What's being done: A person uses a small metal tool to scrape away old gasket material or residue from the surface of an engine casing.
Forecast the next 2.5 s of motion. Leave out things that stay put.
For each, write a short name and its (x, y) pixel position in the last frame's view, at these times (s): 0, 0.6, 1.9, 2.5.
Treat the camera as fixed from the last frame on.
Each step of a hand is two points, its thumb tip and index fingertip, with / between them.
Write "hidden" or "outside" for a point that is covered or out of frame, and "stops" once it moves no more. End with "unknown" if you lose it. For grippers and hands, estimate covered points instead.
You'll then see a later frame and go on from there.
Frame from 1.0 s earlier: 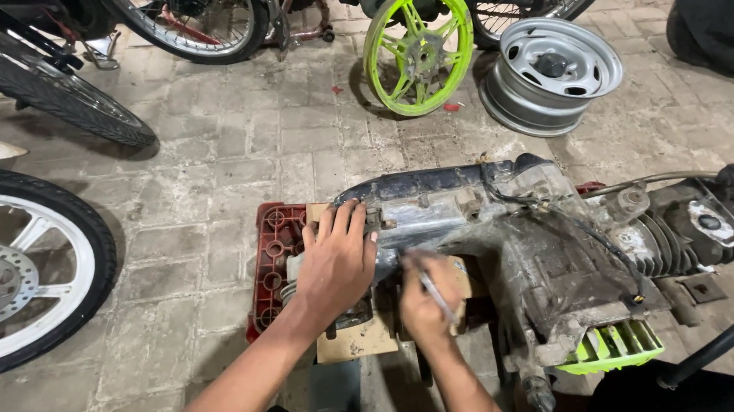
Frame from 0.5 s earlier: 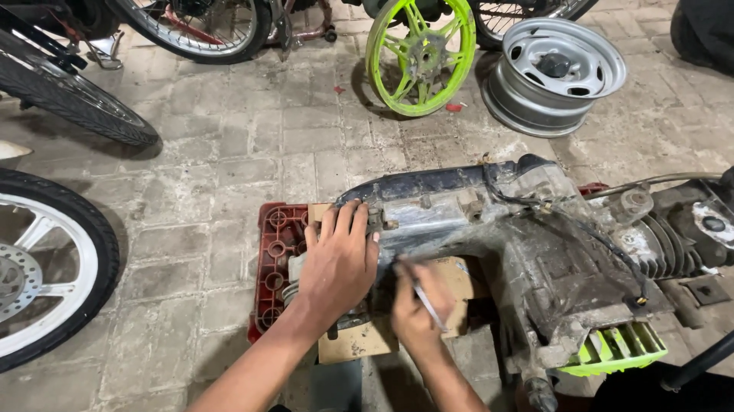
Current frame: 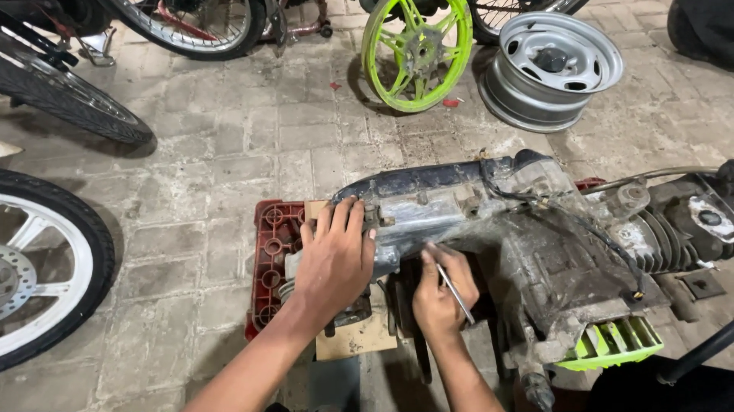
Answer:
small metal scraper tool: (454, 293) (437, 293) (432, 301) (463, 296)
right hand: (424, 257)/(423, 250) (415, 266)/(414, 258) (424, 263)/(421, 253) (443, 260)/(443, 250)

